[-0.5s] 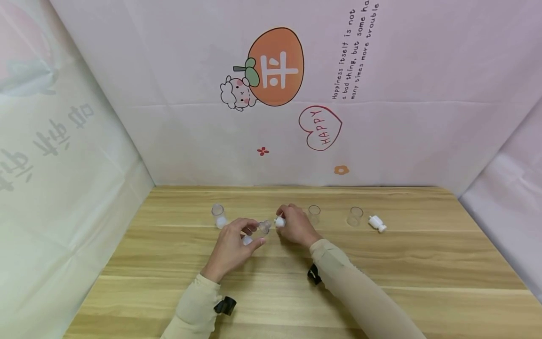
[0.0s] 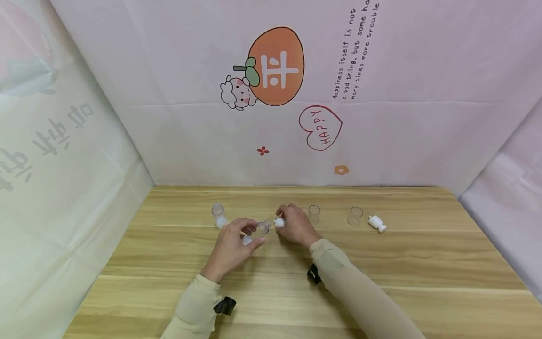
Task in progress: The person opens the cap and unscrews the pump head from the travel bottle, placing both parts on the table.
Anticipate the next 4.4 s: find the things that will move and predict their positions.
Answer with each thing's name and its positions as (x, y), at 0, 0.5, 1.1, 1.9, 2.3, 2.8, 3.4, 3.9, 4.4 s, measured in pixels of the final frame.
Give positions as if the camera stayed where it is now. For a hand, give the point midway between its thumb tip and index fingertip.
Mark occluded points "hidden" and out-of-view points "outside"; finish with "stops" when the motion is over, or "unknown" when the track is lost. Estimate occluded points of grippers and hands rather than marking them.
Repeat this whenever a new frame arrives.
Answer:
clear travel bottle body: (257, 234) (257, 234) (256, 235) (256, 234) (254, 231) (254, 221) (254, 216) stops
left hand: (268, 233) (268, 234) (267, 234) (267, 234) (265, 231) (263, 220) (261, 213) stops
right hand: (282, 223) (282, 223) (282, 223) (280, 224) (281, 223) (289, 226) (301, 236) (305, 241) (306, 244)

